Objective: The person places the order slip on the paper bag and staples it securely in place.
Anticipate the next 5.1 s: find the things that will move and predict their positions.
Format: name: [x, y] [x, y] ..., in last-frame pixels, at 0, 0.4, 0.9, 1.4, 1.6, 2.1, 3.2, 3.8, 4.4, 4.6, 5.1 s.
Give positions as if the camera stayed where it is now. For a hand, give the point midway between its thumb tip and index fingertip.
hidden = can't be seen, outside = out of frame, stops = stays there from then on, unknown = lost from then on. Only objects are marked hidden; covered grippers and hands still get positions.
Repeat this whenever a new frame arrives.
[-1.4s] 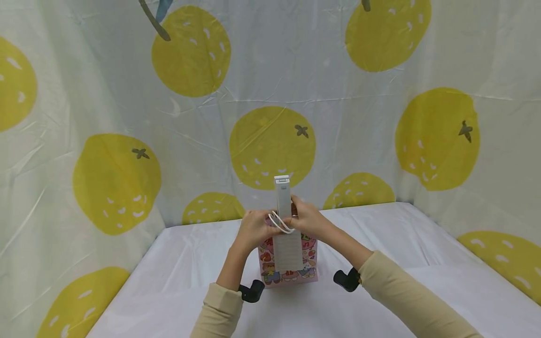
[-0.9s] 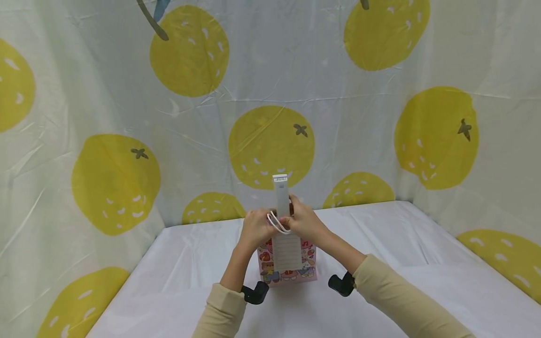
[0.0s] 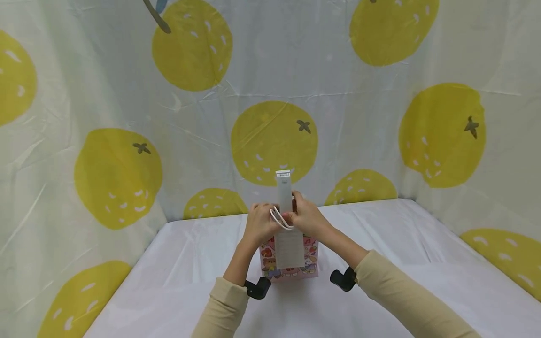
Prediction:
white stapler: [285, 193] [284, 194] [285, 192] [296, 188] [299, 188] [304, 183] [327, 193] [344, 218] [356, 242] [357, 249] [358, 258]
left hand: [290, 217] [291, 216] [292, 221] [277, 219] [274, 220] [270, 220] [267, 216] [266, 214] [264, 212] [264, 212] [256, 215]
right hand: [292, 203] [291, 204] [291, 202] [296, 199] [297, 198] [307, 184] [341, 189] [357, 212] [370, 236] [373, 244] [372, 254]

